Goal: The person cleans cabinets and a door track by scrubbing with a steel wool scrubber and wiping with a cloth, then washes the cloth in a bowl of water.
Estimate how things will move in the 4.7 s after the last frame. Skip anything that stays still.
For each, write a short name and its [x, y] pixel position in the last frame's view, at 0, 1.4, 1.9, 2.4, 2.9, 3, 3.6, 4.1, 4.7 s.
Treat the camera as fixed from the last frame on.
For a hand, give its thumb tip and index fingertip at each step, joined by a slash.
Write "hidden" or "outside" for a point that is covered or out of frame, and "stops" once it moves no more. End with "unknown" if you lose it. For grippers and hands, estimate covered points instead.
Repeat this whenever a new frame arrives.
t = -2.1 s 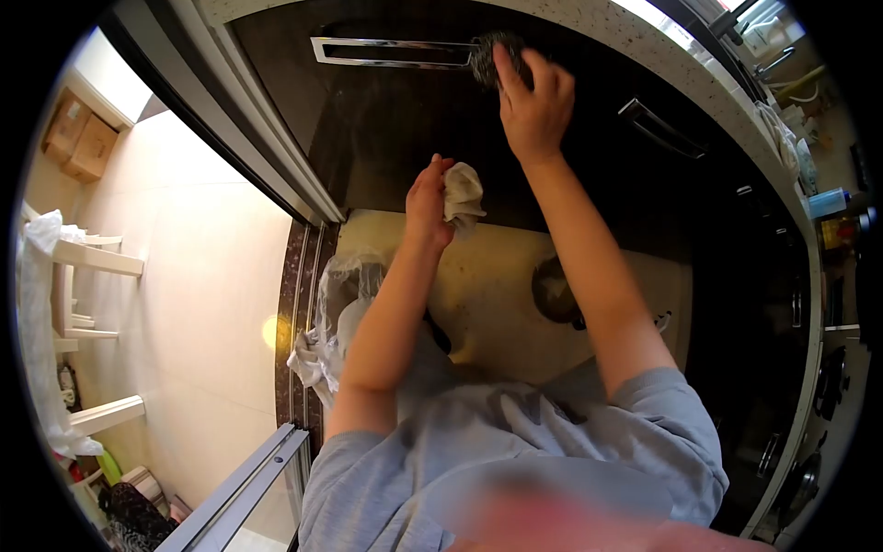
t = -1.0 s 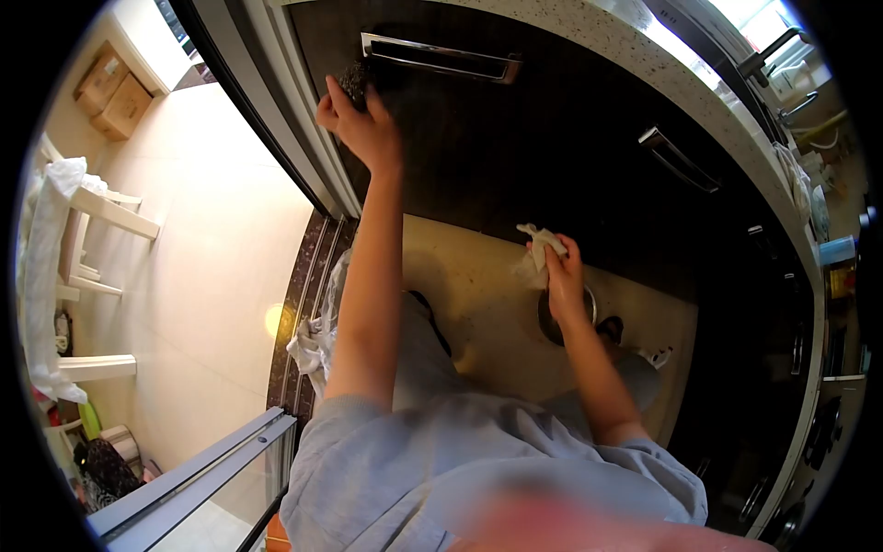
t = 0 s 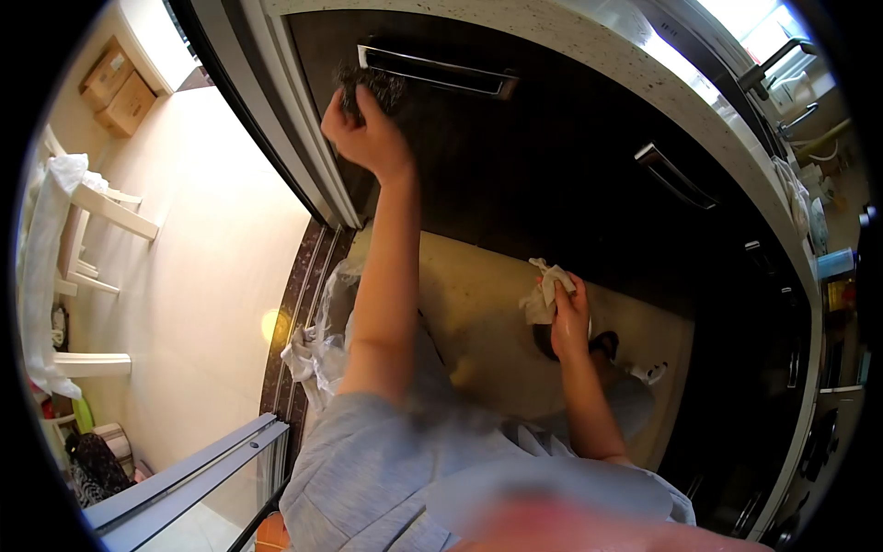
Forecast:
steel wool scrubber: [370, 88] [326, 58] [298, 34] [251, 97] [287, 131] [309, 54] [344, 61] [329, 84] [369, 26]
small off-white cloth: [546, 290] [532, 300] [542, 302] [558, 309] [561, 309] [552, 308] [545, 306] [538, 309] [566, 317]
left hand: [374, 91]/[360, 90] [321, 57]/[313, 41] [294, 42]/[289, 29] [237, 106]/[230, 100] [279, 129]/[264, 120] [299, 66]/[284, 54] [339, 71]/[336, 43] [323, 94]/[328, 76] [371, 49]/[389, 27]
right hand: [559, 282]/[558, 270] [545, 290]/[543, 279] [554, 293]/[552, 281] [575, 300]/[573, 287] [574, 303]/[573, 289] [567, 301]/[565, 288] [558, 297]/[555, 285] [553, 298]/[551, 286] [578, 311]/[575, 300]

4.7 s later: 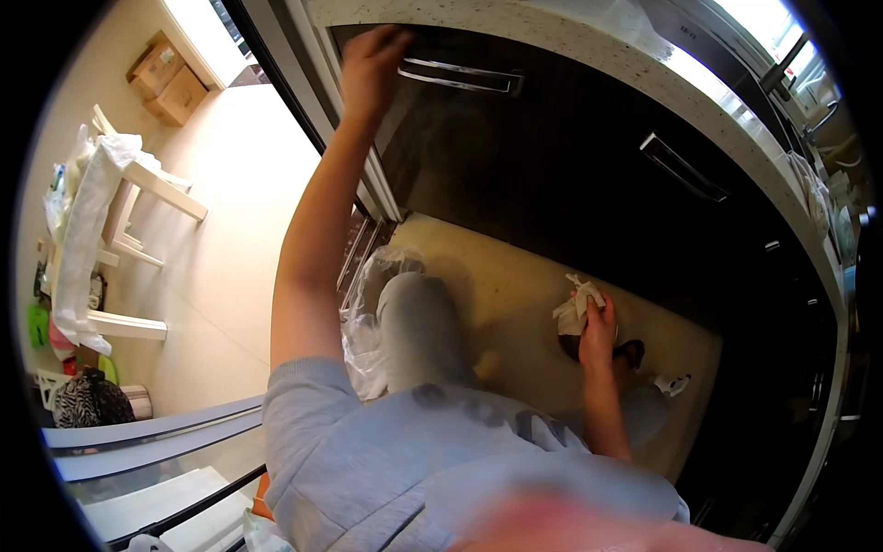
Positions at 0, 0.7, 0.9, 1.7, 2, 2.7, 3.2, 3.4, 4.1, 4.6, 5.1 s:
steel wool scrubber: [396, 37] [570, 82] [570, 120] [481, 107] [460, 104] [448, 126] [563, 132] [567, 241] hidden hidden hidden
small off-white cloth: [578, 304] [575, 305] [580, 301] [576, 307] [578, 306] [602, 296] [615, 329] [590, 350] [575, 292] [405, 65] [496, 60]
left hand: [399, 56]/[412, 38] [553, 99]/[580, 88] [551, 129]/[571, 113] [492, 103]/[479, 99] [469, 92]/[460, 95] [459, 126]/[448, 122] [571, 146]/[572, 130] [572, 249]/[575, 234] [569, 287]/[563, 283] [391, 49]/[385, 61] [478, 71]/[485, 58]
right hand: [590, 298]/[589, 289] [591, 298]/[589, 287] [596, 299]/[596, 287] [590, 297]/[590, 288] [592, 299]/[592, 288] [616, 294]/[617, 286] [627, 330]/[628, 322] [603, 348]/[600, 344] [593, 296]/[581, 291] [540, 295]/[538, 286] [523, 302]/[521, 294]

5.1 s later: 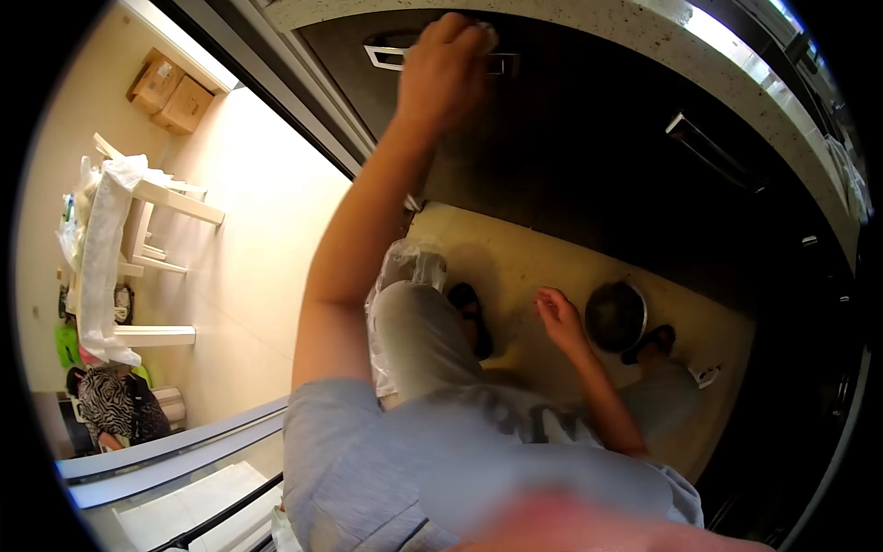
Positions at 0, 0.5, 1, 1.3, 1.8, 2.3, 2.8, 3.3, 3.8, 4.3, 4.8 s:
small off-white cloth: [479, 37] [413, 33] [352, 36] [319, 41] [337, 60] [362, 27] [445, 30] [593, 54] [535, 53] [484, 61] [448, 50]
left hand: [460, 53]/[465, 37] [466, 46]/[457, 47] [450, 31]/[444, 48] [330, 39]/[336, 42] [377, 81]/[366, 68] [424, 27]/[393, 24] [548, 52]/[490, 41] [632, 129]/[613, 78] [596, 117]/[564, 80] [527, 99]/[489, 76] [494, 78]/[446, 54]
right hand: [541, 302]/[540, 293] [554, 312]/[552, 304] [562, 312]/[559, 300] [577, 322]/[577, 312] [563, 321]/[563, 309] [566, 333]/[567, 323] [575, 345]/[577, 334] [600, 355]/[601, 344] [598, 353]/[599, 344] [595, 359]/[596, 350] [589, 354]/[590, 345]

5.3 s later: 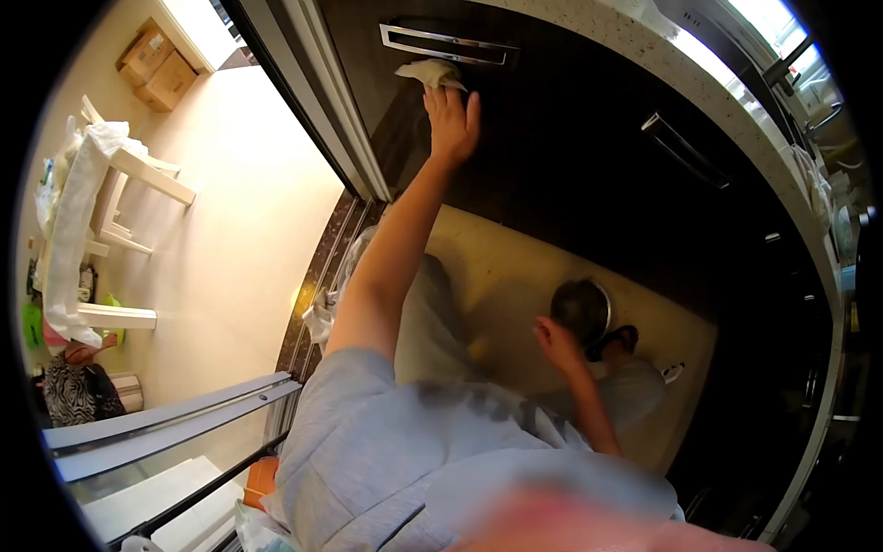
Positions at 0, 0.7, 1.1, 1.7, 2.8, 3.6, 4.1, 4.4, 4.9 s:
small off-white cloth: [430, 73] [467, 49] [418, 39] [474, 46] [527, 85] [561, 120] [398, 74] [416, 71] [376, 53]
left hand: [470, 92]/[443, 72] [501, 86]/[478, 56] [483, 60]/[452, 41] [498, 90]/[487, 64] [536, 98]/[532, 89] [564, 125]/[561, 117] [400, 66]/[390, 66] [436, 85]/[417, 62] [390, 74]/[387, 50]
right hand: [537, 330]/[538, 320] [546, 338]/[546, 328] [554, 347]/[555, 336] [551, 352]/[553, 344] [539, 356]/[541, 345] [561, 352]/[562, 343] [550, 340]/[551, 330] [571, 188]/[569, 161] [524, 49]/[501, 34]

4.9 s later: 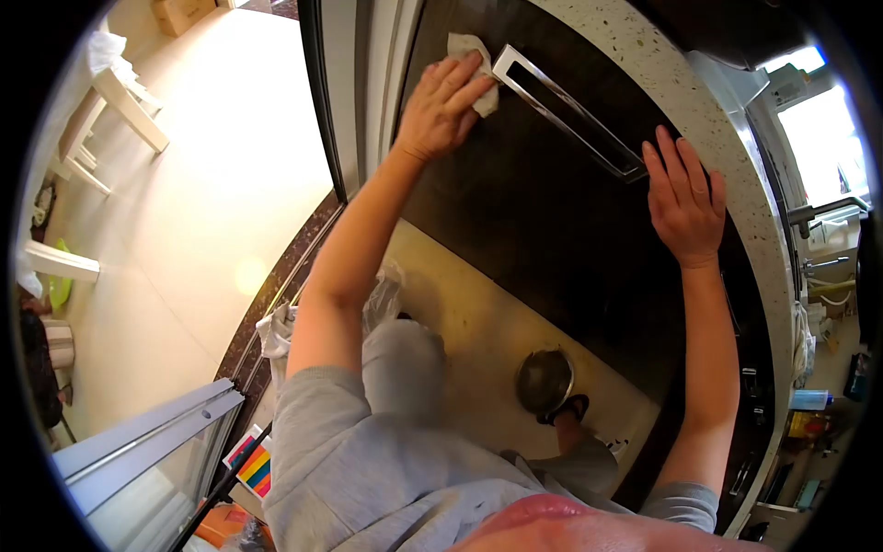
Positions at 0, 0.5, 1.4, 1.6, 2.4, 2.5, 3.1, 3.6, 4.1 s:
small off-white cloth: [472, 72] [407, 125] [439, 154] [534, 213] [570, 255] [538, 227] [572, 273] [545, 268] [523, 259]
left hand: [474, 105]/[492, 77] [442, 143]/[416, 118] [491, 174]/[453, 155] [554, 236]/[537, 203] [574, 270]/[582, 256] [541, 238]/[541, 217] [598, 281]/[570, 261] [549, 246]/[539, 256] [513, 237]/[527, 243]

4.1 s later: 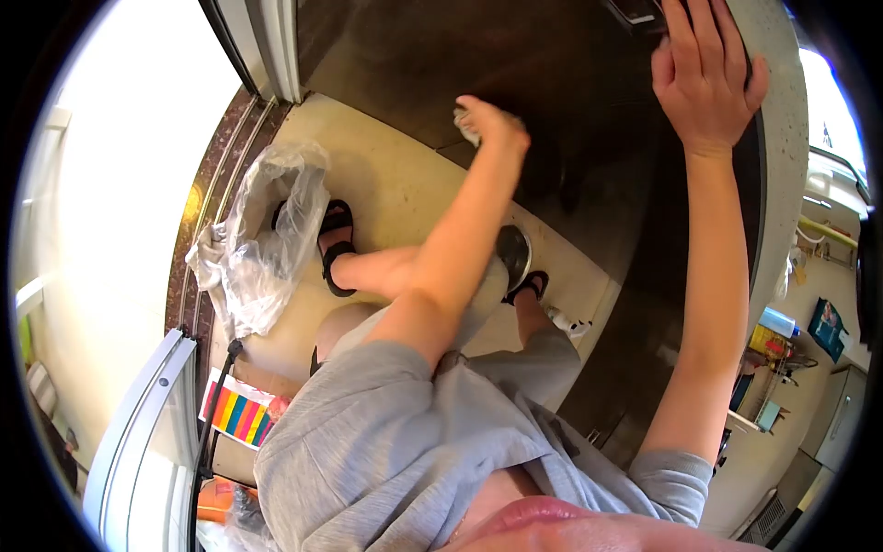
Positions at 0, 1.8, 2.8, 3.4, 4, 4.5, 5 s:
small off-white cloth: [469, 126] [340, 19] [454, 35] [531, 35] [318, 52] [303, 91] [421, 118]
left hand: [456, 99]/[474, 107] outside [499, 69]/[466, 16] [586, 99]/[562, 36] [329, 31]/[313, 48] [288, 78]/[310, 81] [398, 93]/[413, 102]
right hand: [691, 40]/outside [672, 35]/outside [676, 39]/outside [676, 35]/outside [671, 30]/outside [656, 21]/outside [669, 28]/outside

